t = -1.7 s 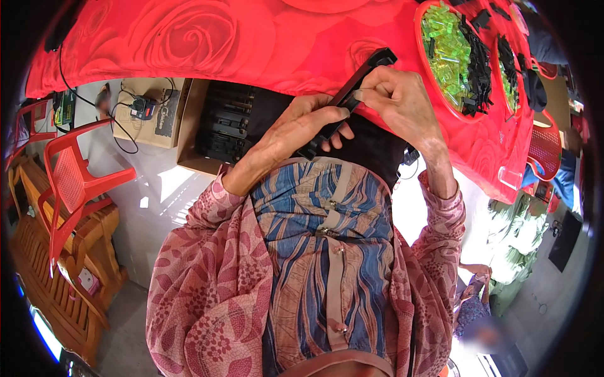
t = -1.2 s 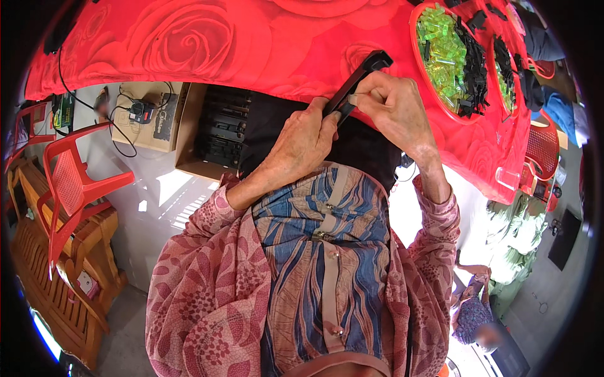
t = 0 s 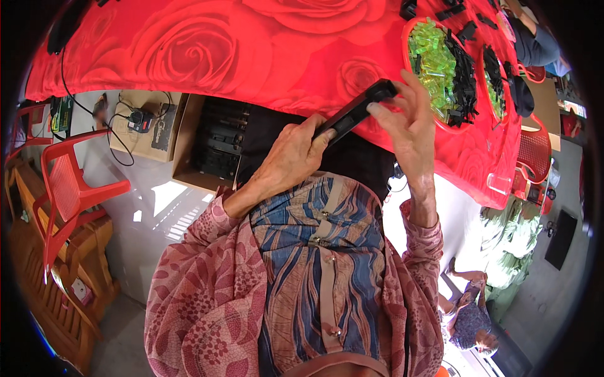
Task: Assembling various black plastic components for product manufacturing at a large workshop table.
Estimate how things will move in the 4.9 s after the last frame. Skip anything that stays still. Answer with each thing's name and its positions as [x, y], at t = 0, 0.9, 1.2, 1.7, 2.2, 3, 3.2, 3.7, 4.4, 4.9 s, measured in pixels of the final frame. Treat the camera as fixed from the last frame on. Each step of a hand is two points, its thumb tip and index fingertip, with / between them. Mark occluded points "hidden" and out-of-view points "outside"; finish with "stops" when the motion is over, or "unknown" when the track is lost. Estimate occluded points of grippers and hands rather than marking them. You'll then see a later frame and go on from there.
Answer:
long black plastic housing: [344, 117] [339, 150] [337, 160] [335, 158] [329, 160] [332, 155] [332, 155] [329, 155] [364, 145] [354, 129]
left hand: [329, 133]/[324, 130] [327, 157]/[319, 150] [329, 165]/[318, 163] [329, 166]/[316, 161] [321, 168]/[313, 160] [323, 164]/[318, 154] [324, 164]/[320, 154] [319, 163]/[317, 154] [329, 160]/[364, 135] [328, 139]/[329, 101]
right hand: [377, 105]/[406, 77] [354, 155]/[368, 148] [352, 160]/[361, 154] [351, 164]/[359, 156] [345, 170]/[349, 161] [346, 160]/[343, 144] [343, 159]/[341, 144] [346, 160]/[342, 147] [387, 138]/[388, 124] [385, 140]/[387, 121]

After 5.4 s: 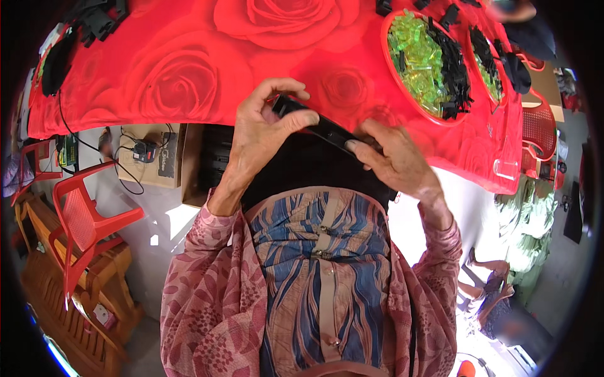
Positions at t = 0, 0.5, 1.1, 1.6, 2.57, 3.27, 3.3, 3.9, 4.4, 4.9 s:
long black plastic housing: [328, 131] [305, 115] [302, 119] [314, 129] [354, 95] [346, 109] [346, 110] [342, 163] [339, 170] [338, 173]
left hand: [316, 114]/[304, 87] [299, 74]/[306, 71] [274, 69]/[303, 76] [300, 86]/[316, 91] [345, 123]/[346, 90] [333, 120]/[328, 116] [333, 121]/[327, 118] [326, 159]/[327, 154] [329, 171]/[324, 167] [326, 176]/[321, 174]
right hand: [352, 148]/[363, 146] [316, 143]/[312, 148] [310, 133]/[302, 157] [312, 158]/[303, 159] [360, 99]/[351, 102] [383, 80]/[383, 63] [383, 82]/[383, 65] [358, 157]/[359, 144] [354, 172]/[354, 165] [349, 174]/[350, 167]

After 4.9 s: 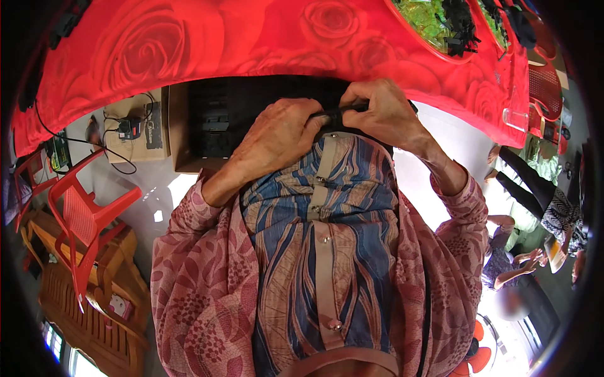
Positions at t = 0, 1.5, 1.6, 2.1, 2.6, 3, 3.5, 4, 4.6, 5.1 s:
long black plastic housing: [334, 116] [333, 115] [334, 114] [327, 108] [321, 111] [322, 117] [322, 120] [323, 118] [318, 123] [307, 112]
left hand: [321, 119]/[315, 118] [320, 119]/[313, 120] [320, 116]/[312, 118] [315, 113]/[313, 109] [309, 113]/[310, 109] [311, 122]/[307, 118] [311, 125]/[308, 122] [313, 121]/[306, 120] [310, 125]/[306, 119] [297, 118]/[295, 108]
right hand: [347, 116]/[348, 109] [348, 116]/[341, 109] [349, 115]/[341, 108] [339, 107]/[333, 101] [331, 113]/[333, 106] [337, 118]/[338, 110] [340, 122]/[337, 110] [339, 121]/[335, 108] [332, 126]/[331, 115] [318, 113]/[327, 105]

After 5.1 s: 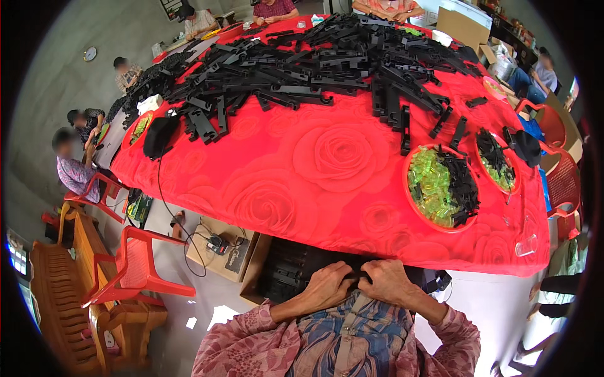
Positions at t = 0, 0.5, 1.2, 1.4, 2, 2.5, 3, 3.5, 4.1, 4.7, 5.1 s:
long black plastic housing: [356, 277] [359, 279] [359, 284] [359, 282] [365, 233] [373, 224] [385, 233] [380, 233] [354, 238] [354, 244] [353, 248]
left hand: [349, 280]/[349, 274] [348, 282]/[351, 276] [350, 285]/[351, 281] [352, 283]/[352, 280] [360, 246]/[365, 244] [370, 239]/[365, 231] [379, 258]/[377, 238] [376, 259]/[372, 242] [361, 257]/[361, 233] [356, 256]/[357, 223] [352, 262]/[357, 234]
right hand: [363, 278]/[370, 274] [365, 283]/[370, 276] [368, 286]/[369, 278] [369, 285]/[369, 279] [386, 223]/[393, 200] [370, 233]/[377, 214] [389, 231]/[386, 218] [385, 230]/[374, 225] [371, 253]/[377, 236] [366, 255]/[370, 242] [362, 259]/[358, 257]

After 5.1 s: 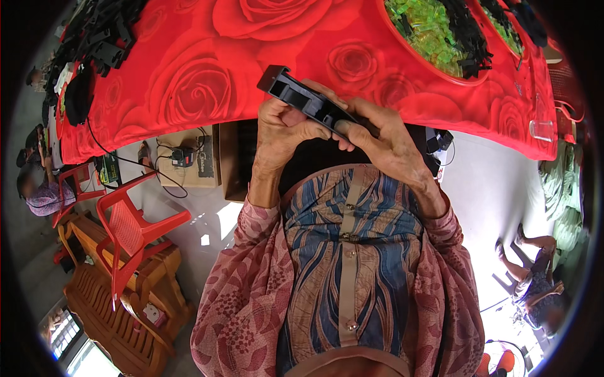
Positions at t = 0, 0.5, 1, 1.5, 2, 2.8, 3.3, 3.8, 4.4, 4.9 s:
long black plastic housing: [325, 112] [317, 111] [307, 108] [304, 113] [313, 126] [335, 111] [325, 104] [328, 106] [309, 61] [315, 99]
left hand: [327, 136]/[325, 90] [315, 132]/[320, 93] [282, 122]/[281, 79] [276, 126]/[277, 81] [315, 151]/[315, 107] [333, 99]/[342, 89] [320, 88]/[332, 84] [317, 84]/[335, 86] [292, 64]/[294, 44] [320, 111]/[298, 90]
right hand: [342, 126]/[336, 123] [336, 130]/[332, 124] [343, 150]/[346, 107] [342, 150]/[353, 110] [331, 138]/[333, 136] [360, 113]/[367, 79] [344, 96]/[338, 61] [344, 94]/[333, 62] [384, 75]/[396, 45] [376, 86]/[385, 54]

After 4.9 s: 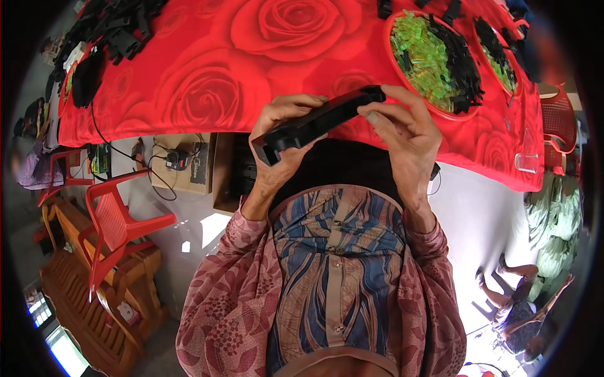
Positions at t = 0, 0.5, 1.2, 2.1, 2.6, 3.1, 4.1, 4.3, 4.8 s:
long black plastic housing: [319, 122] [342, 140] [325, 135] [344, 115] [339, 120] [347, 121] [366, 128] [356, 138] [351, 151]
left hand: [322, 133]/[305, 111] [341, 171]/[336, 131] [329, 137]/[323, 115] [338, 135]/[340, 112] [330, 132]/[332, 114] [339, 130]/[340, 122] [354, 139]/[355, 134] [346, 142]/[346, 139] [351, 157]/[346, 151]
right hand: [374, 115]/[386, 87] [363, 123]/[368, 96] [349, 118]/[349, 93] [356, 122]/[353, 98] [344, 134]/[350, 111] [362, 134]/[363, 114] [386, 79]/[368, 95] [368, 112]/[368, 114] [364, 151]/[365, 139]

